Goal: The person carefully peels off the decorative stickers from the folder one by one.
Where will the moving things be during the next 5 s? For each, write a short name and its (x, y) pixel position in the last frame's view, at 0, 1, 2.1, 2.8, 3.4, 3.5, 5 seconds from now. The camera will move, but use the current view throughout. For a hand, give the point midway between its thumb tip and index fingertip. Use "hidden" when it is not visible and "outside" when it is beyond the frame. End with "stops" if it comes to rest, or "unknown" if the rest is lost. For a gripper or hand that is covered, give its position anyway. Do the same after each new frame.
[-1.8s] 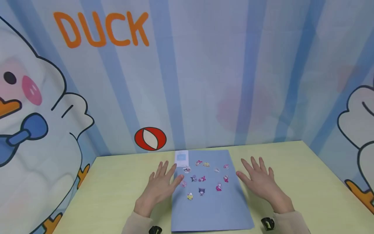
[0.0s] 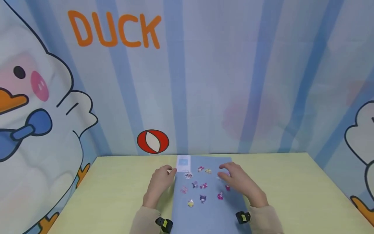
pink cartoon sticker: (204, 186) (203, 186) (203, 186) (203, 185) (215, 174) (221, 171) (249, 171)
left hand: (175, 166) (177, 182) stops
right hand: (215, 167) (204, 179) (203, 178) (205, 176) (217, 168) (221, 165) (249, 167)

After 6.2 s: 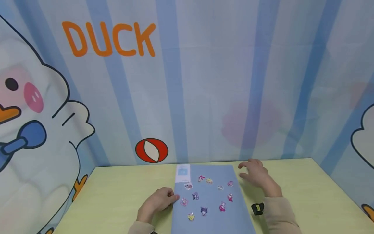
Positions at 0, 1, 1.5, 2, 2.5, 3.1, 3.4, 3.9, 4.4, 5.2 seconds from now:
small pale pink cartoon sticker: (230, 183) (230, 184) (230, 183) (230, 181) (236, 177) (264, 179) (268, 181) (267, 183) (267, 182) hidden
right hand: (235, 168) (226, 178) (228, 177) (229, 175) (235, 171) (260, 172) (263, 175) (263, 176) (264, 176) (245, 169)

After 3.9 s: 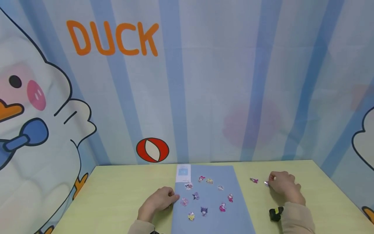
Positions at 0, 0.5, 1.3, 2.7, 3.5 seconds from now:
pink and white cartoon sticker: (231, 198) (231, 198) (231, 198) (230, 197) (237, 187)
right hand: (263, 177) (264, 177) (246, 170) (226, 187) (235, 178)

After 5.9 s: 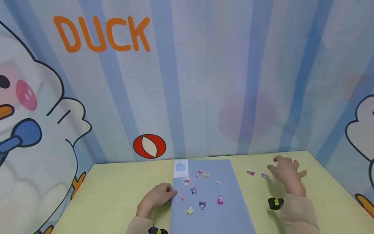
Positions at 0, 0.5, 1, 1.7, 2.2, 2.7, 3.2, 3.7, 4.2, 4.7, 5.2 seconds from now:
magenta cartoon sticker: (220, 200) (220, 200) (220, 200) (220, 201) (221, 199) (229, 192) (252, 188) (269, 189) (277, 190) stops
right hand: (264, 160) (239, 167) (227, 184) (219, 192) (219, 189) (229, 183) (250, 180) (266, 180) (275, 183) (277, 185) (274, 178)

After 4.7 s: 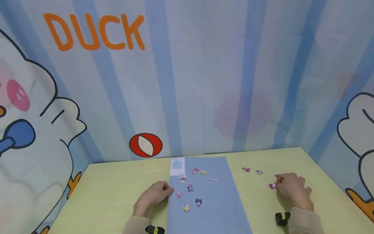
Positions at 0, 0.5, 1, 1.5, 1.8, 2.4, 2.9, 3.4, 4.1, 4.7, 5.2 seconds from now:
pink-hooded bunny sticker: (195, 171) (195, 171) (195, 171) (195, 171) (195, 171) (195, 171) (195, 171) (195, 171) (200, 165) (221, 174) (242, 176)
right hand: (271, 181) (269, 175) (251, 169) (232, 170) (222, 174) (197, 165) (193, 166) (194, 164) (200, 159) (219, 165) (239, 168)

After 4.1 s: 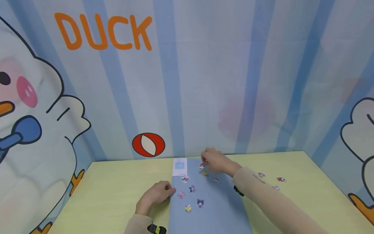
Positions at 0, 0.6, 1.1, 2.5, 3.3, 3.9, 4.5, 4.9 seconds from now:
pink-hooded bunny sticker: (202, 166) (223, 175) (245, 178) (261, 182) stops
right hand: (202, 160) (221, 167) (241, 170) (255, 174) (229, 171) (213, 175) stops

